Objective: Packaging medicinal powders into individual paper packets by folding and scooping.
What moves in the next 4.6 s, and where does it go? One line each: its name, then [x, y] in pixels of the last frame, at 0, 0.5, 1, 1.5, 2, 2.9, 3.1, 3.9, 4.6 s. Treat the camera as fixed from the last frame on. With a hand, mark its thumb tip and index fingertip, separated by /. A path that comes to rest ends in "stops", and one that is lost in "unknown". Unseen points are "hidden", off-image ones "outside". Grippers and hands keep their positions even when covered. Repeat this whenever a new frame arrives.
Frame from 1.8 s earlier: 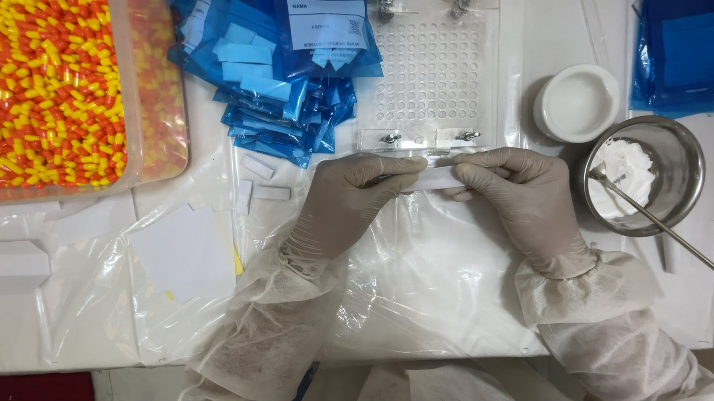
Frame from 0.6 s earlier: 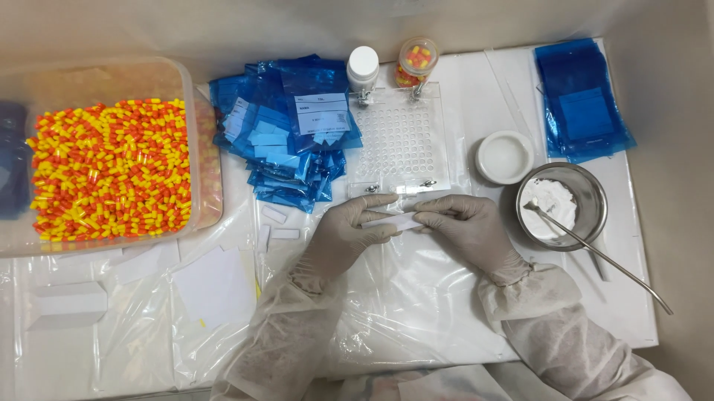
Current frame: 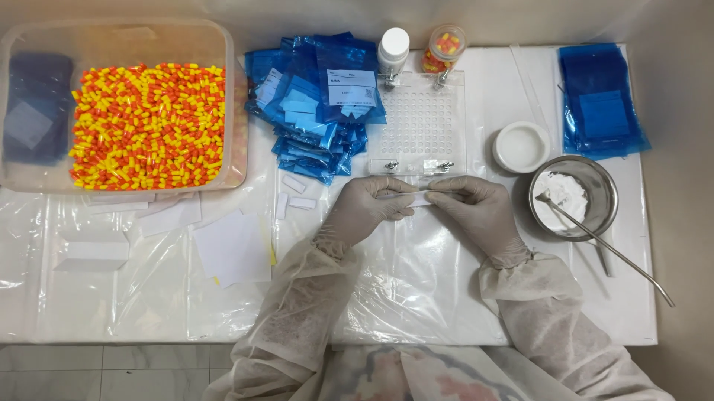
folded white paper packet: [417, 198] [424, 197] [427, 193] [428, 191] [428, 190] [431, 187] [431, 188] [427, 185] [433, 188]
left hand: [416, 199]/[414, 189] [425, 200]/[428, 187] [420, 195]/[423, 181] [428, 197]/[431, 183] [427, 192]/[429, 177] [424, 189]/[427, 176] [427, 193]/[429, 178] stops

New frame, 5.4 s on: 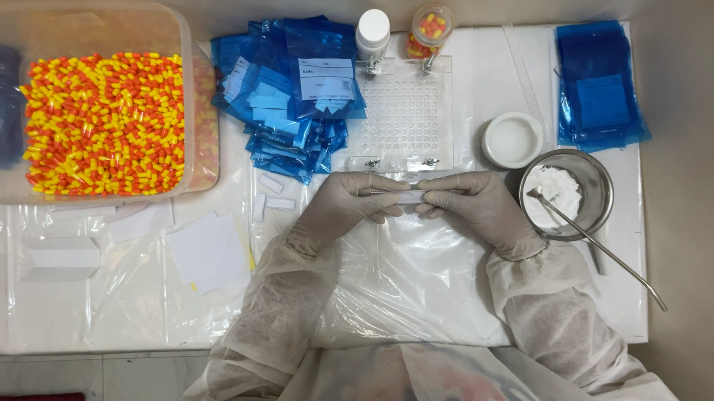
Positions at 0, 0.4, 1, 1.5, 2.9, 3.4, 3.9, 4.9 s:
left hand: [396, 200]/[404, 188] [401, 192]/[403, 180] [406, 198]/[407, 185] [398, 197]/[404, 186] [404, 201]/[404, 190] [404, 201]/[405, 192] [401, 199]/[402, 195] [404, 185]/[409, 195]
right hand: [424, 199]/[416, 185] [423, 194]/[413, 176] [406, 201]/[407, 189] [415, 201]/[411, 186] [412, 206]/[411, 193] [408, 210]/[407, 198] [405, 209]/[406, 194] [416, 201]/[419, 188]

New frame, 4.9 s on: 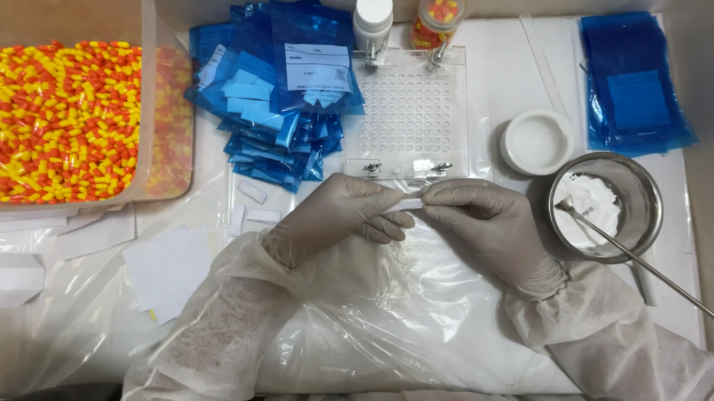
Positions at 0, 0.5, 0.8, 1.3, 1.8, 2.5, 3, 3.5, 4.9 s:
left hand: [408, 192]/[414, 206] [412, 210]/[421, 193] [413, 210]/[415, 200] [418, 209]/[419, 198] [411, 213]/[418, 193] [411, 197]/[417, 187] [414, 201]/[414, 189] [404, 200]/[416, 191] [412, 214]/[417, 197]

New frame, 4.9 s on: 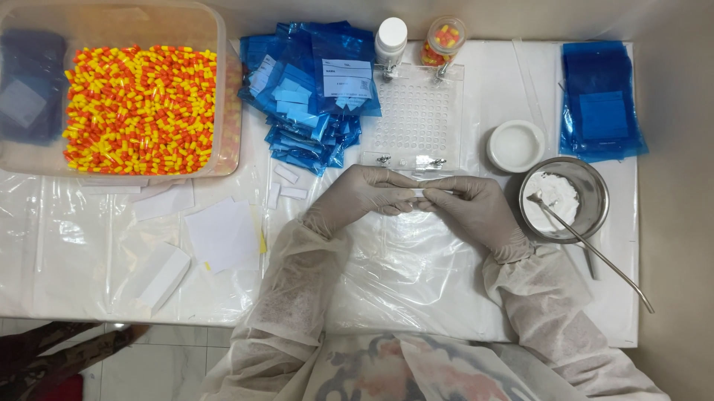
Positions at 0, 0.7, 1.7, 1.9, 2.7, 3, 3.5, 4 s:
folded white paper packet: [418, 193] [414, 201] [413, 201] [408, 203] [412, 192] [391, 180] [413, 199] [414, 204]
left hand: [414, 195]/[419, 183] [402, 200]/[419, 192] [410, 197]/[414, 191] [401, 191]/[409, 181] [409, 167]/[413, 165] [385, 157]/[391, 150] [424, 184]/[428, 181] [422, 184]/[429, 187]
right hand: [422, 193]/[417, 185] [430, 201]/[420, 191] [422, 206]/[415, 199] [417, 214]/[409, 206] [415, 210]/[407, 201] [432, 200]/[423, 185] [419, 207]/[413, 196] [416, 221]/[410, 214]

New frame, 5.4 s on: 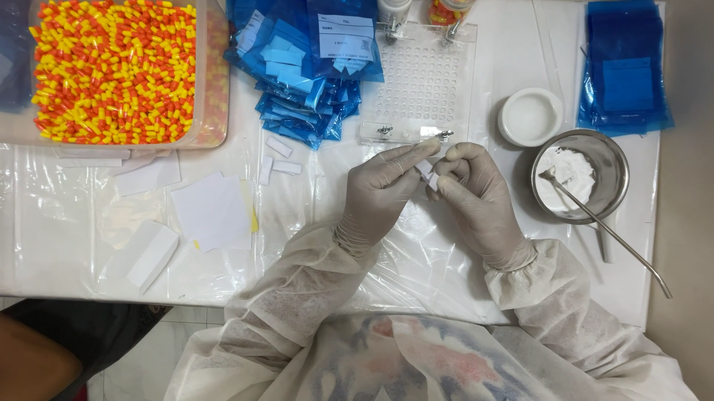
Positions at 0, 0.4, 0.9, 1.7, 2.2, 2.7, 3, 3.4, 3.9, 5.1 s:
folded white paper packet: [427, 173] [429, 175] [442, 170] [446, 185] [442, 191] [433, 191] [435, 183] [432, 170] [421, 173] [434, 176]
left hand: [426, 165]/[432, 144] [425, 167]/[436, 146] [435, 165]/[446, 149] [435, 184]/[439, 178] [435, 181]/[440, 184] [434, 177]/[441, 186] [428, 170]/[438, 179] [433, 173]/[437, 159] [423, 154]/[428, 139] [427, 167]/[431, 149]
right hand: [439, 180]/[446, 158] [438, 181]/[443, 155] [448, 172]/[460, 133] [437, 193]/[449, 170] [437, 202]/[442, 176] [441, 195]/[445, 186] [439, 198]/[445, 174] [443, 183]/[449, 162] [422, 193]/[428, 187] [440, 166]/[436, 150]

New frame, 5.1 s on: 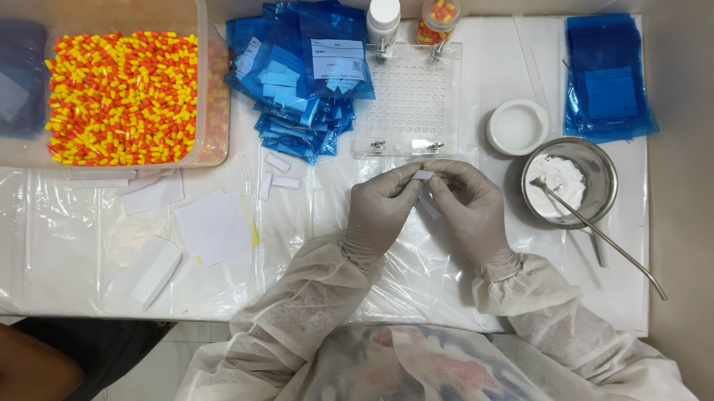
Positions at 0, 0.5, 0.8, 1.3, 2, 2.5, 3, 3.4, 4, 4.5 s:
folded white paper packet: [424, 186] [407, 184] [400, 184] [398, 177] [390, 172] [401, 179] [423, 180] [420, 180] [420, 183] [431, 177]
left hand: [417, 178]/[420, 160] [405, 163]/[409, 154] [397, 149]/[408, 153] [396, 153]/[404, 144] [391, 154]/[399, 146] [408, 161]/[416, 153] [422, 182]/[429, 163] [410, 174]/[418, 152] [411, 176]/[422, 155] [422, 173]/[432, 157]
right hand: [428, 176]/[424, 162] [419, 197]/[407, 188] [413, 205]/[405, 201] [411, 204]/[402, 200] [410, 221]/[398, 217] [408, 202]/[406, 192] [423, 185]/[420, 170] [429, 183]/[428, 153] [426, 192]/[434, 140] [439, 179]/[448, 138]

